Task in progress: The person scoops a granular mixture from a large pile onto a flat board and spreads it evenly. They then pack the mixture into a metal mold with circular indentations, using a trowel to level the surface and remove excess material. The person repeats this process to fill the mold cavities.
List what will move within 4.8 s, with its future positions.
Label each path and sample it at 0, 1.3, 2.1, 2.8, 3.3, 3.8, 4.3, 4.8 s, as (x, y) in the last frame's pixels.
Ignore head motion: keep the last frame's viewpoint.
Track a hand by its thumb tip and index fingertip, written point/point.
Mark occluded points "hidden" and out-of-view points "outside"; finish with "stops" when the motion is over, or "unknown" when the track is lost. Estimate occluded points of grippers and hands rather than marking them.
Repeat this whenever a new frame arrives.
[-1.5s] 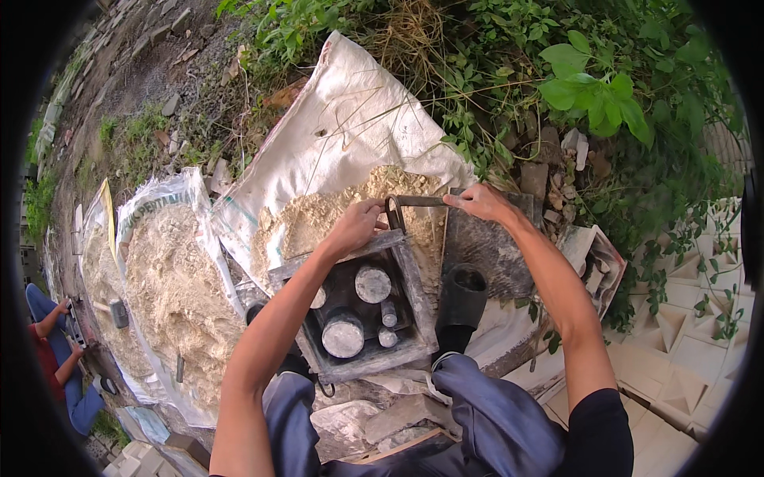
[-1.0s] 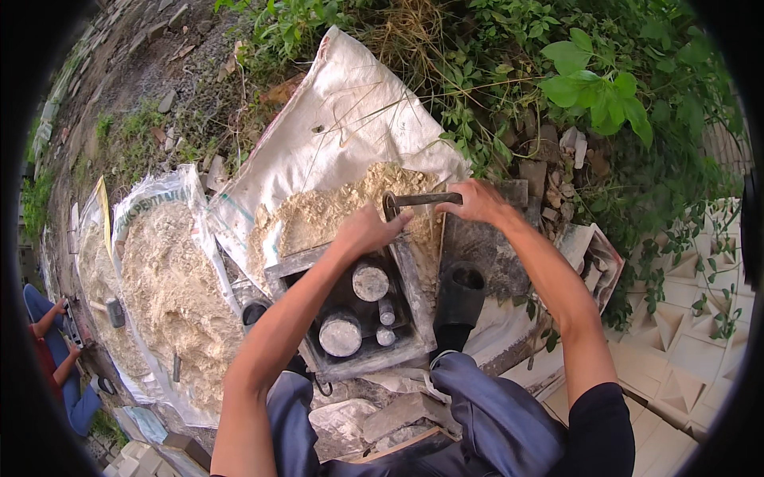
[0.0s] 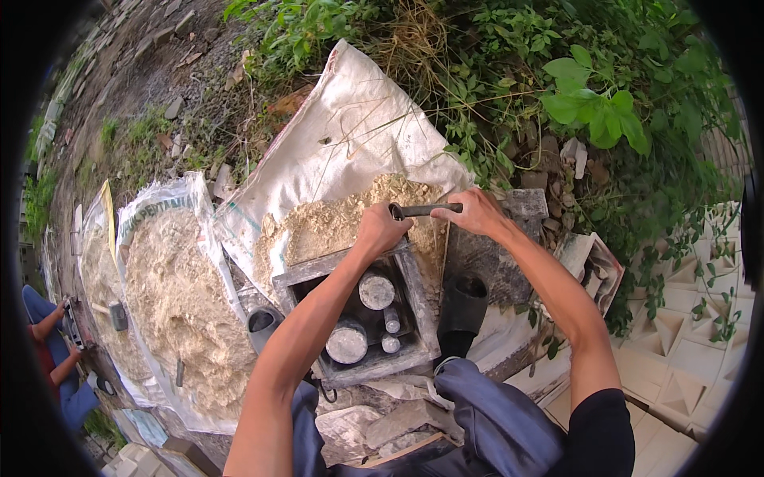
flat metal paddle tool with long handle: (454, 209) (451, 209) (487, 199) (512, 199) (501, 200) (422, 207) (339, 212) (304, 227)
left hand: (409, 220)/(394, 218) (434, 286)/(422, 260) (431, 285)/(423, 255) (414, 286)/(377, 239) (381, 263)/(361, 253) stops
right hand: (434, 216)/(456, 215) (427, 220)/(457, 222) (489, 211)/(484, 203) (561, 163)/(561, 174) (560, 145)/(570, 178) (445, 185)/(425, 135) (277, 161)/(303, 196) (222, 202)/(236, 224)

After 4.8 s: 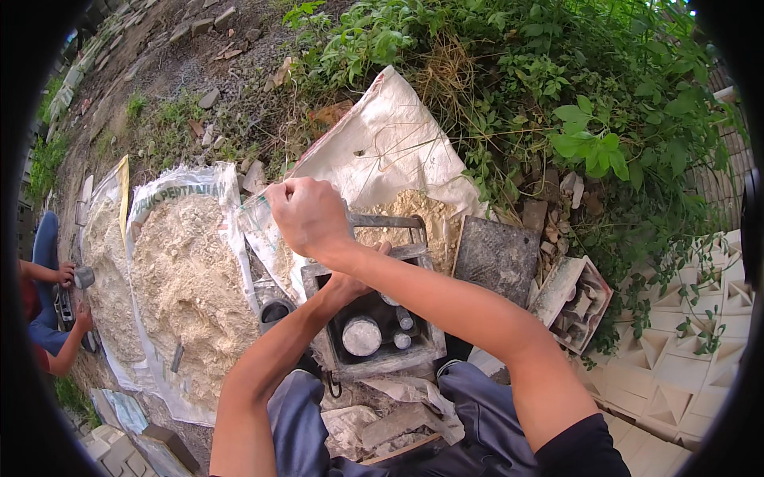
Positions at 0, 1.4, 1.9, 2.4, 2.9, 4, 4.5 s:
flat metal paddle tool with long handle: (349, 221) (342, 230) (478, 165) (570, 203) (429, 299) (417, 374) (408, 365)
left hand: (392, 267)/(380, 253) (387, 269)/(386, 254) (391, 317)/(413, 300) (407, 311)/(411, 298) (284, 287)/(310, 286) (309, 357)/(310, 352) (330, 362)/(323, 347)
right hand: (279, 186)/(283, 210) (262, 219)/(290, 229) (500, 100)/(485, 129) (601, 110)/(598, 151) (581, 255)/(564, 284) (379, 388)/(396, 373) (373, 380)/(384, 367)

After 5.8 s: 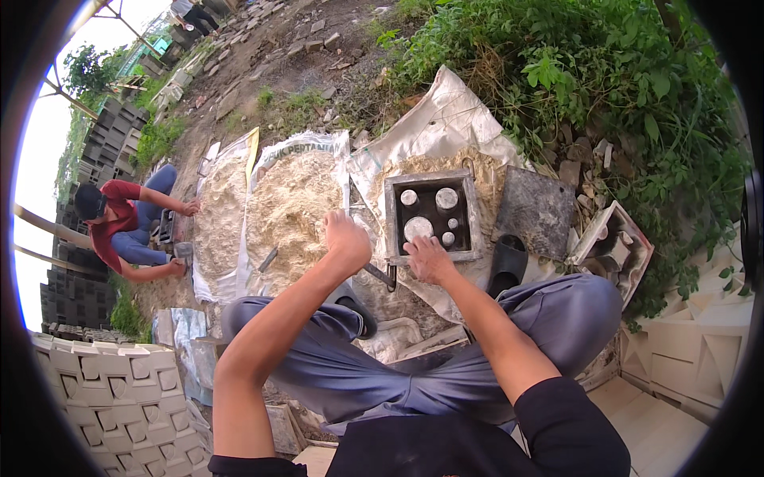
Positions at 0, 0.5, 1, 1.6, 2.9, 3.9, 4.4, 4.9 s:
flat metal paddle tool with long handle: (356, 256) (354, 258) (348, 268) (419, 284) (444, 283) (391, 217) (337, 247) (350, 258)
left hand: (359, 245)/(354, 239) (374, 263)/(354, 258) (365, 275)/(345, 270) (429, 285)/(426, 294) (393, 275)/(392, 277) (369, 188)/(379, 200) (314, 236)/(327, 231) (326, 249)/(337, 244)
right hand: (411, 265)/(410, 243) (415, 263)/(411, 256) (420, 264)/(416, 256) (419, 272)/(421, 282) (432, 291)/(436, 278) (394, 240)/(392, 241) (359, 266)/(360, 254) (383, 281)/(384, 275)

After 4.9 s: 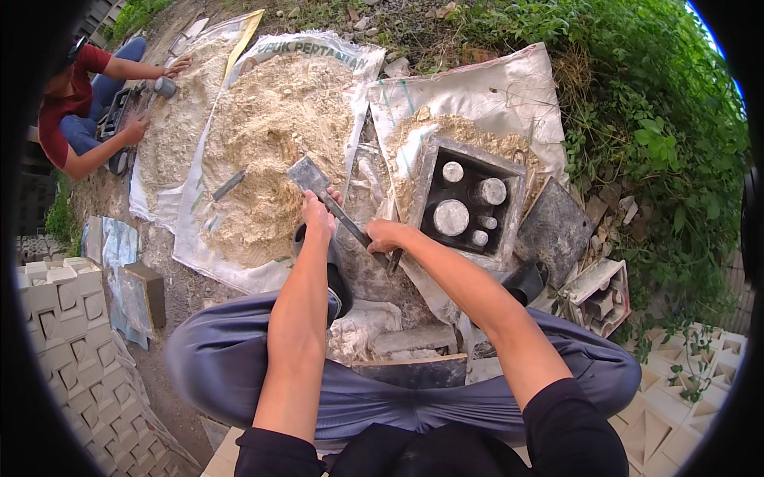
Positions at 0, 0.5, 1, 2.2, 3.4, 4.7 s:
flat metal paddle tool with long handle: (334, 211) (340, 218) (330, 213) (393, 236) (411, 232) (463, 292)
left hand: (304, 191)/(321, 188) (313, 199)/(334, 203) (297, 185)/(322, 193) (400, 238)/(389, 223) (421, 231)/(436, 211) (454, 276)/(444, 228)
right hand: (370, 252)/(371, 244) (371, 244)/(377, 237) (399, 236)/(417, 204) (411, 233)/(408, 200) (400, 197)/(410, 186) (501, 292)/(497, 288)

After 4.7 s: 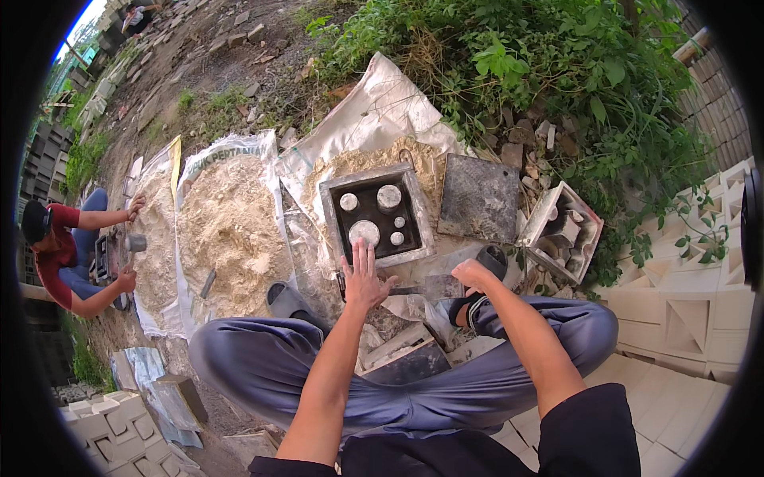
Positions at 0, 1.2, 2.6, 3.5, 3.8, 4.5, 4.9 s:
flat metal paddle tool with long handle: (418, 290) (402, 289) (430, 257) (275, 299) (288, 299) (290, 295) (284, 306)
left hand: (394, 279)/(364, 245) (390, 297)/(368, 249) (360, 249)/(363, 238) (238, 293)/(262, 288) (248, 297)/(272, 291) (249, 299)/(271, 291) (241, 312)/(266, 303)
right hand: (451, 273)/(447, 271) (438, 252)/(440, 251) (440, 257)/(437, 234) (367, 299)/(370, 305) (355, 296)/(357, 301) (329, 274)/(327, 255) (322, 273)/(318, 245)

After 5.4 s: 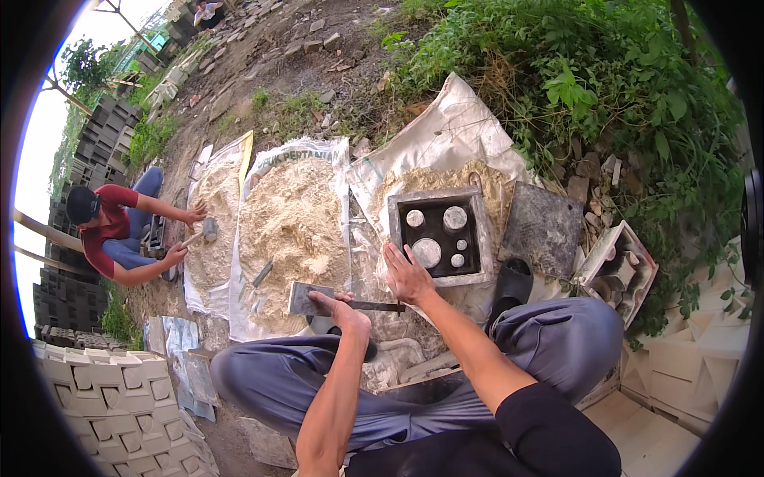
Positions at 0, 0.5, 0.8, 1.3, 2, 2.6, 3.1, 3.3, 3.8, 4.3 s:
flat metal paddle tool with long handle: (338, 303) (360, 298) (348, 302) (341, 315) (350, 312) (350, 308) (412, 231) (478, 214) (556, 228) (551, 219)
square metal mold with round pegs: (439, 237) (439, 237) (439, 237) (439, 237) (439, 237) (439, 237) (439, 237) (439, 237) (435, 245) (435, 252)
left hand: (311, 292)/(334, 293) (366, 290)/(374, 290) (370, 291)/(370, 286) (388, 293)/(387, 288) (398, 293)/(395, 291) (396, 297)/(393, 293) (432, 259)/(433, 267) (489, 235)/(486, 242) (395, 239)/(382, 241) (399, 256)/(394, 255)
right hand: (389, 277)/(387, 251) (339, 251)/(353, 248) (318, 316)/(330, 267) (316, 317)/(310, 296) (325, 318)/(321, 301) (306, 309)/(302, 292) (401, 223)/(417, 209) (476, 220)/(475, 210) (550, 227)/(554, 215) (478, 247)/(487, 233)

